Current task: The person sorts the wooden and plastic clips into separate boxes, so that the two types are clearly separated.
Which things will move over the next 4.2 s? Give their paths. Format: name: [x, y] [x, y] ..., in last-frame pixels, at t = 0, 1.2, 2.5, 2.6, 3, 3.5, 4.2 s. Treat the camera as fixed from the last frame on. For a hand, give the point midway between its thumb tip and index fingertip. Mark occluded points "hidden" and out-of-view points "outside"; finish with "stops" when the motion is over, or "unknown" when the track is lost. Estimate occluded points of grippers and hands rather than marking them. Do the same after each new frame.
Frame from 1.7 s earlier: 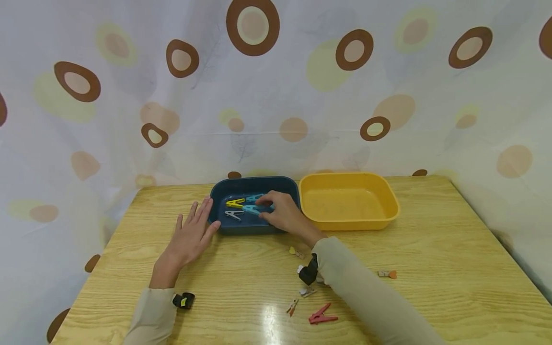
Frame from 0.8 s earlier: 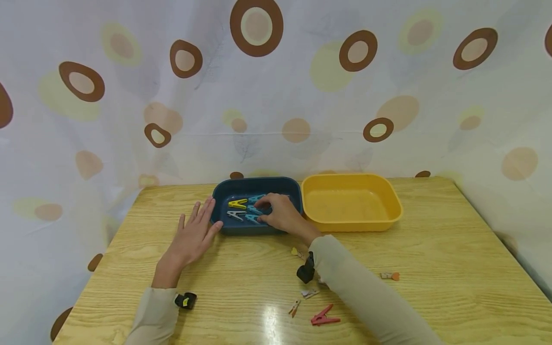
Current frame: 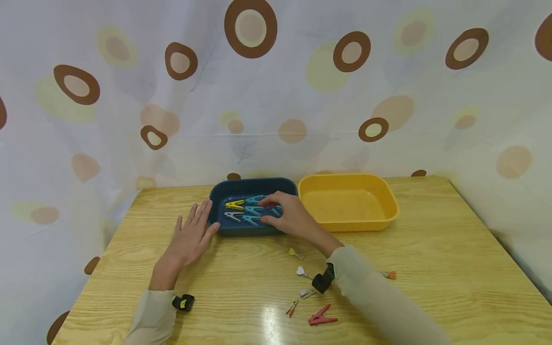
red plastic clip: [321, 317] [321, 317] [321, 317] [321, 317] [321, 317] [319, 317] [313, 300]
right hand: [267, 211] [316, 236] [328, 304] [328, 307] [329, 311] [328, 310] [327, 294]

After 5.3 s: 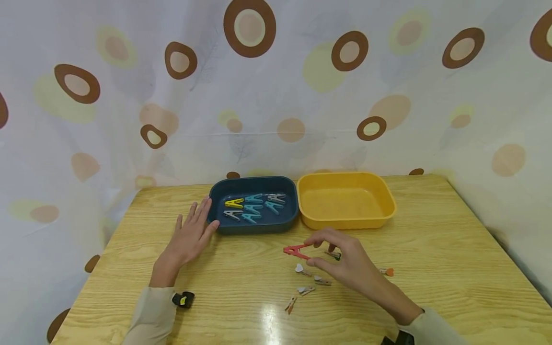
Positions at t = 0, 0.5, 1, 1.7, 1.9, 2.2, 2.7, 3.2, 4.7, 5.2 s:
red plastic clip: [296, 251] [290, 240] [287, 227] [280, 215] [278, 211] [277, 208] [271, 206] [270, 206] [273, 218] [273, 218]
right hand: [311, 250] [305, 240] [301, 227] [294, 216] [292, 213] [290, 210] [284, 208] [283, 208] [300, 207] [327, 204]

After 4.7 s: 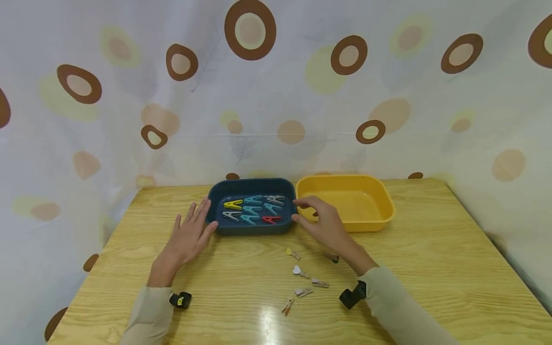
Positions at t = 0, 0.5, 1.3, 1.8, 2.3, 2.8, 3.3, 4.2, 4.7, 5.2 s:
right hand: [299, 209] [325, 206] [357, 198] [368, 199] [376, 199] [380, 202] [381, 204] unknown

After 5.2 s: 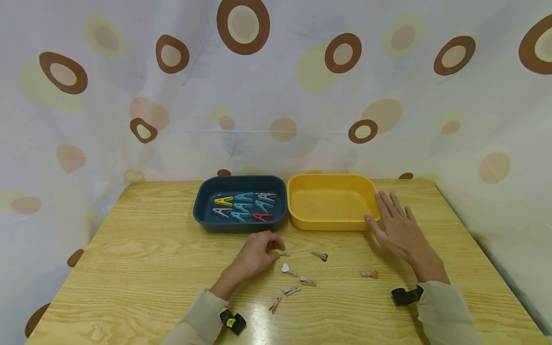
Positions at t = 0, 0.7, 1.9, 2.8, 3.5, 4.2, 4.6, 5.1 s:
wooden clip with yellow heart: [282, 252] [282, 252] [285, 250] [288, 241] [301, 212] [318, 189] [320, 186] [325, 189]
left hand: [288, 250] [288, 250] [291, 245] [296, 238] [307, 210] [320, 189] [323, 186] [327, 189]

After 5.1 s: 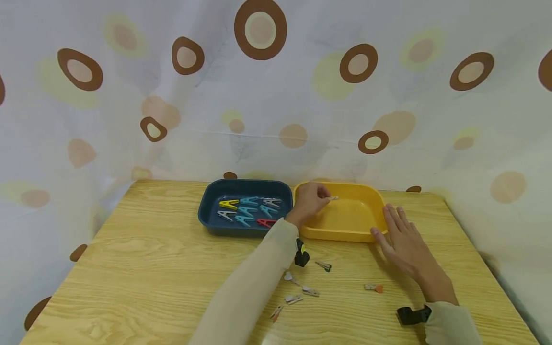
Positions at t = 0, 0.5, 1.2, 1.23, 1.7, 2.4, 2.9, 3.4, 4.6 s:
left hand: [333, 198] [332, 197] [338, 197] [338, 198] [338, 208] [333, 231] [328, 246] [327, 255] [324, 261]

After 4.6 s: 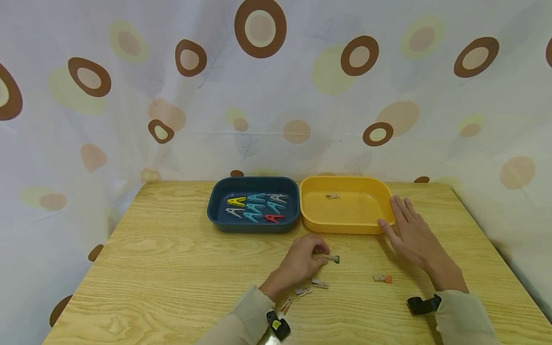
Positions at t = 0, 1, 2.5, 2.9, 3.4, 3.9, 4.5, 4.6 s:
wooden clip with dark green heart: [332, 258] [332, 259] [334, 246] [338, 234] [339, 216] [348, 202] [355, 196] [356, 194]
left hand: [333, 254] [332, 254] [334, 241] [337, 231] [339, 213] [347, 201] [354, 195] [355, 194]

